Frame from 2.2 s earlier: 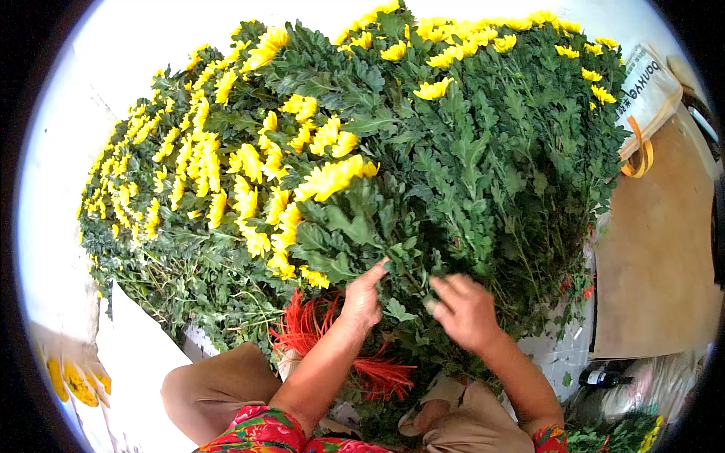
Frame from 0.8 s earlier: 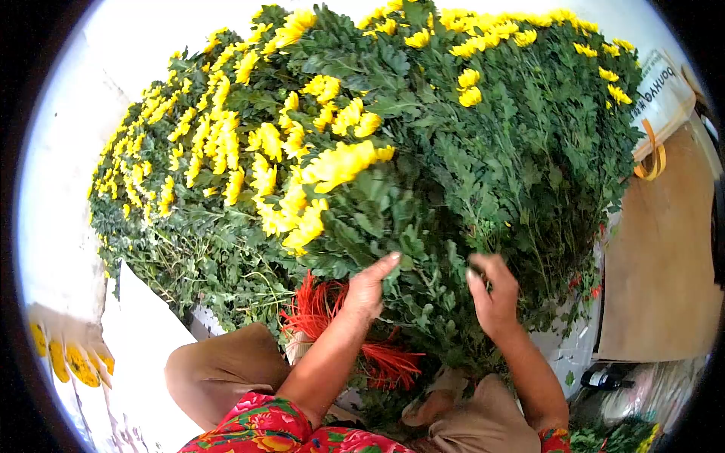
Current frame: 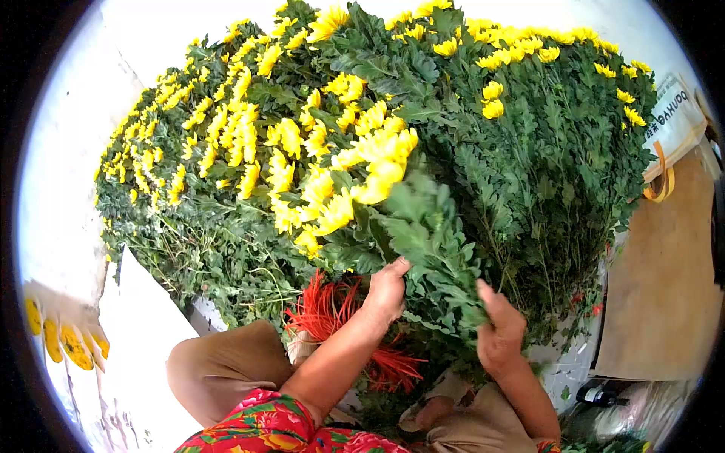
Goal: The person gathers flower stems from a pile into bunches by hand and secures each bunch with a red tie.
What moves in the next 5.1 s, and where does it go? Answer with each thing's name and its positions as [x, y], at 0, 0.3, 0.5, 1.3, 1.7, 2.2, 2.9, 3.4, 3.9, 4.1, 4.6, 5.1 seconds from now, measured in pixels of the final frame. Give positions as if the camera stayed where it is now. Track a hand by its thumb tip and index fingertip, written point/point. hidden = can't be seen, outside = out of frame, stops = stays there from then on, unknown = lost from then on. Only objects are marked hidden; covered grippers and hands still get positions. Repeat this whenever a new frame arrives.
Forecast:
bunch of yellow chrysanthemums: [397, 247] [411, 246] [411, 248] [415, 244] [412, 243] [414, 241] [419, 239] [411, 244] stops
left hand: [406, 255]/[416, 250] [408, 272]/[427, 264] [424, 268]/[427, 264] [420, 256]/[426, 250] [419, 253]/[425, 249] [422, 250]/[430, 248] [421, 257]/[433, 257] [424, 250]/[431, 250] [420, 255]/[430, 246] [417, 261]/[433, 258] [427, 252]/[429, 248] [419, 260]/[423, 259]
right hand: [488, 318]/[481, 283] [466, 318]/[460, 286] [462, 321]/[446, 289] [533, 220]/[538, 214] [522, 253]/[537, 241] [508, 263]/[522, 238] [475, 290]/[477, 255] [521, 238]/[540, 215] [467, 307]/[464, 285] [459, 308]/[452, 282] [479, 282]/[475, 272] [546, 202]/[558, 194]

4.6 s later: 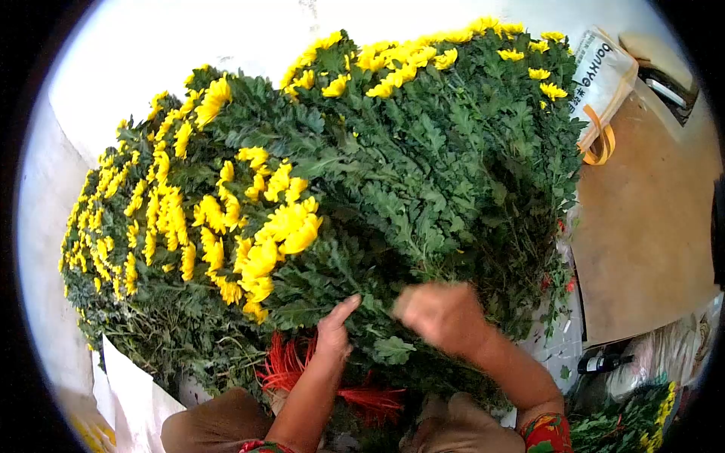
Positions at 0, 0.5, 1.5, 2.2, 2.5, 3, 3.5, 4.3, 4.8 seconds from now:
bunch of yellow chrysanthemums: [340, 292] [346, 293] [350, 299] [351, 302] [353, 302] [353, 303] [356, 299] [341, 293] [341, 294]
left hand: [356, 297]/[361, 291] [354, 304]/[360, 301] [356, 302]/[362, 299] [357, 304]/[365, 299] [357, 303]/[366, 299] [352, 324]/[359, 309] [353, 323]/[359, 304] [349, 308]/[351, 307] [355, 301]/[361, 300]
right hand: [408, 316]/[402, 308] [475, 209]/[487, 196] [470, 199]/[488, 177] [520, 172]/[525, 167] [495, 195]/[502, 200] [426, 320]/[426, 311] [432, 317]/[435, 282] [430, 227]/[458, 192] [453, 225]/[466, 192]

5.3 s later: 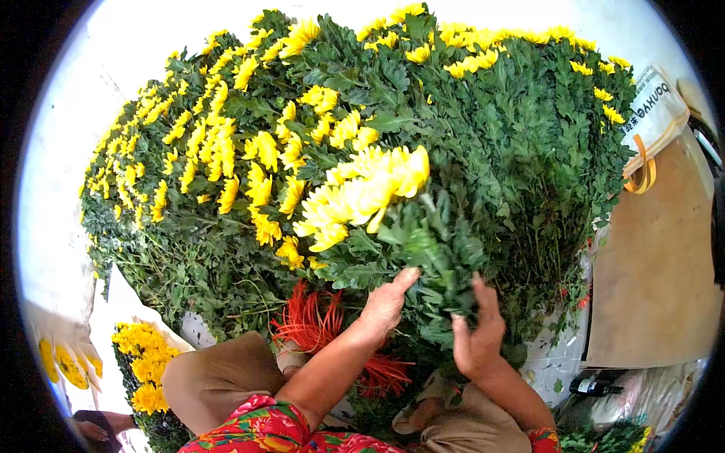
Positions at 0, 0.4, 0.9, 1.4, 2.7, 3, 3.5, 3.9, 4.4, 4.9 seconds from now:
bunch of yellow chrysanthemums: [408, 255] [418, 268] [456, 304] hidden outside outside [441, 440] [439, 430] [445, 450] outside
red tie: hidden hidden hidden hidden hidden hidden hidden [467, 433] [586, 447] outside
left hand: [412, 267]/[416, 269] [435, 322]/[446, 290] [487, 364]/[499, 317] unknown
right hand: [461, 313]/[476, 275] [456, 319]/[489, 279] [480, 365]/[533, 311] unknown

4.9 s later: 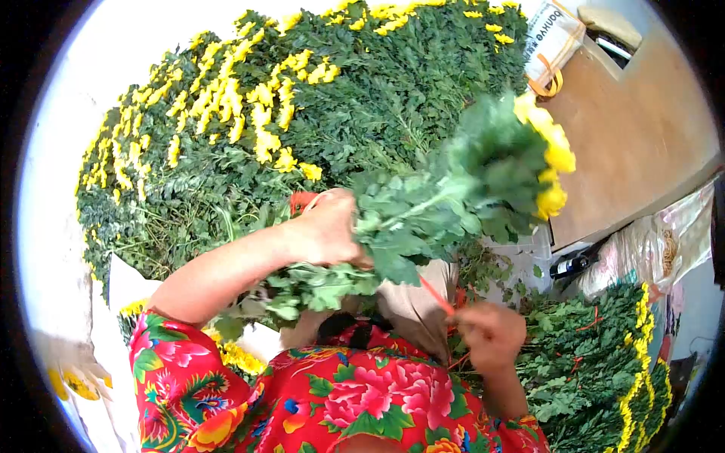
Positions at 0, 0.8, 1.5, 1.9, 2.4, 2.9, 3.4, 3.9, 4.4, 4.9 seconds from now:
bunch of yellow chrysanthemums: [402, 221] [409, 252] [396, 264] [404, 264] [415, 265] [419, 261] [412, 262] [425, 245] [415, 233] [419, 243]
red tie: [442, 301] [414, 217] [409, 229] [404, 227] [395, 240] [406, 264] [406, 256] [400, 252] [402, 254] [413, 239]
left hand: [362, 275]/[377, 247] [381, 231]/[383, 226] [420, 254]/[417, 254] [410, 247]/[409, 252] [403, 249]/[398, 246] [379, 267]/[388, 259] [383, 256]/[394, 243] [392, 225]/[375, 235] [393, 197]/[381, 221] [412, 258]/[410, 253]
right hand: [456, 325]/[458, 305] [406, 214]/[404, 208] [408, 223]/[404, 215] [413, 227]/[406, 215] [419, 260]/[417, 249] [426, 254]/[425, 236] [421, 257]/[421, 252] [420, 282]/[417, 283] [429, 272]/[425, 278] [421, 244]/[417, 232]

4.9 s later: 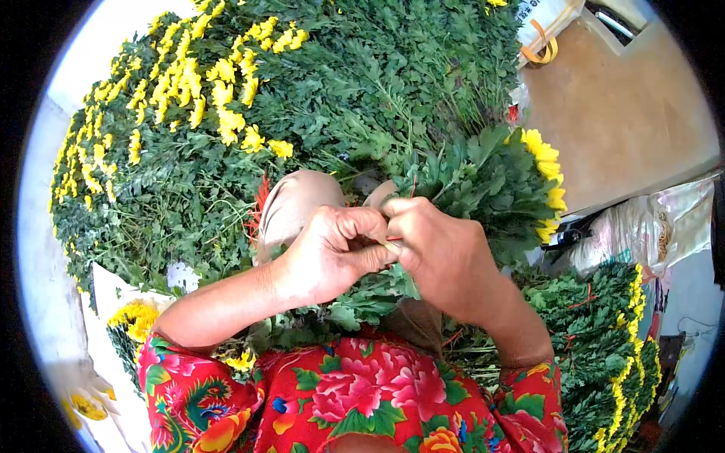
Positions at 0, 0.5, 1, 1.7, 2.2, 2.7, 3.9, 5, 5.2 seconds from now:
bunch of yellow chrysanthemums: [402, 243] [390, 240] [384, 240] [425, 229] [665, 345] hidden [552, 354] hidden hidden
red tie: [394, 239] [379, 248] [374, 231] [379, 240] [685, 330] hidden hidden hidden hidden
left hand: [394, 259]/[392, 253] [373, 247]/[363, 245] [348, 237]/[358, 224] [350, 295]/[387, 228] [450, 349]/[532, 264] [395, 125]/[385, 122] [255, 221]/[259, 200] [266, 244]/[263, 225] [260, 247]/[254, 228]
right hand: [404, 246]/[399, 233] [406, 266]/[405, 250] [394, 218]/[383, 207] [374, 330]/[388, 320] [667, 351]/[672, 312] unknown

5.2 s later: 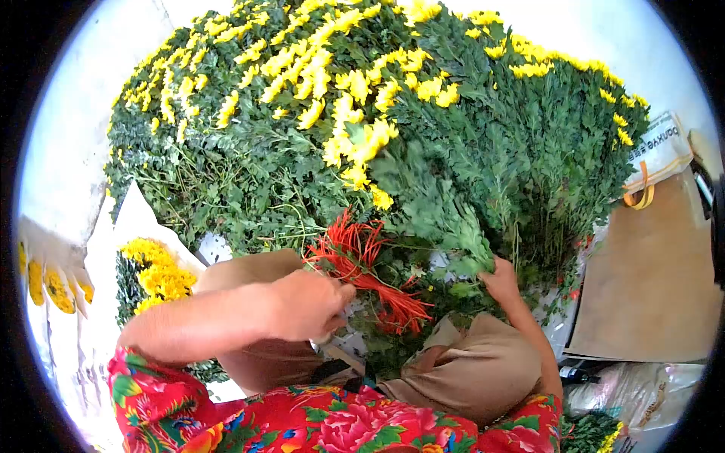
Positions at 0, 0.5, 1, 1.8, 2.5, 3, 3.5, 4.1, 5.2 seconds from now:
bunch of yellow chrysanthemums: [436, 210] [409, 243] [366, 179] [284, 170] [334, 190] [374, 218] [367, 216] [349, 189] [331, 197]
left hand: [341, 322]/[341, 299] [397, 223]/[402, 226] [368, 208]/[381, 197] [307, 176]/[327, 182] [361, 208]/[352, 216] [405, 251]/[411, 239] [368, 229]/[370, 209] [378, 240]/[414, 231] [335, 199]/[375, 186]
right hand: [482, 271]/[485, 260] [472, 332]/[474, 302] [386, 257]/[412, 210] [560, 192]/[579, 175] [500, 264]/[479, 225] [424, 275]/[403, 231] [453, 244]/[488, 202] [375, 237]/[383, 189] [395, 222]/[421, 177]

